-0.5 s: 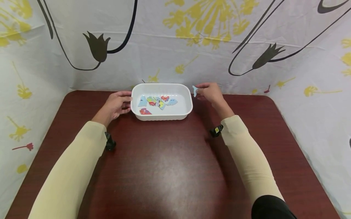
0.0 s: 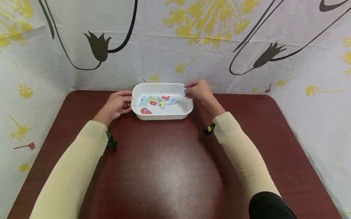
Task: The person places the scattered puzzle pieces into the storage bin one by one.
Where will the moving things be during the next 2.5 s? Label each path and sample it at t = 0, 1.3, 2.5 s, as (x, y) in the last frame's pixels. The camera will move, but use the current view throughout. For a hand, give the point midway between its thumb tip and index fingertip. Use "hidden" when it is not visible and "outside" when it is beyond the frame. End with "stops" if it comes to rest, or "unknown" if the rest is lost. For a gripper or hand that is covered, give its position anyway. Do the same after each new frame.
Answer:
light blue dolphin puzzle piece: (185, 91) (157, 109) (155, 109)
right hand: (187, 89) (161, 107) (164, 108)

